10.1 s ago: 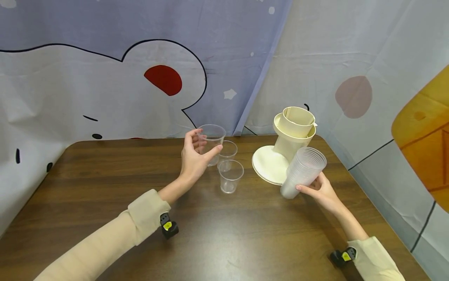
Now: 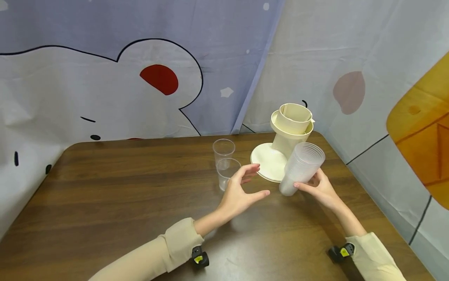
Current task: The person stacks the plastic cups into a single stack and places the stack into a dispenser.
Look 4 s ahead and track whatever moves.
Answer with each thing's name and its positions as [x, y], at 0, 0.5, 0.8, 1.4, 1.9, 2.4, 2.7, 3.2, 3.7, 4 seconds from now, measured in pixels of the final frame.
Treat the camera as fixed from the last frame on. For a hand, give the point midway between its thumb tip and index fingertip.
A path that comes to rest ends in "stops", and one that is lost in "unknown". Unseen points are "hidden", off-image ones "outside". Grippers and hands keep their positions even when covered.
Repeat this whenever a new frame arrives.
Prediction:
clear plastic cup: [227, 174] [227, 174] [227, 174] [227, 174] [227, 174] [229, 174] [229, 174] [230, 176] [233, 176] [238, 175]
left hand: [263, 177] [244, 178] [233, 176] [222, 169] [226, 171] [229, 170] [231, 171] [232, 172] [233, 172] [238, 172]

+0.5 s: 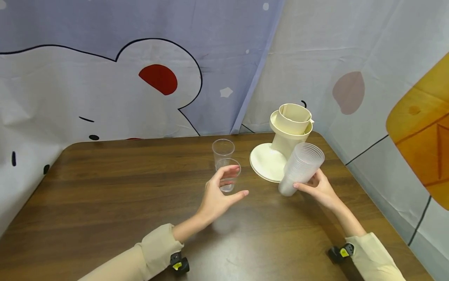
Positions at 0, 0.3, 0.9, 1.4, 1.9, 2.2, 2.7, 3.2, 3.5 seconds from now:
clear plastic cup: [227, 175] [227, 175] [227, 175] [227, 175] [228, 174] [228, 174] [230, 176] [232, 176] [237, 176]
left hand: [243, 178] [232, 176] [222, 169] [225, 171] [228, 171] [230, 172] [231, 173] [232, 172] [237, 172]

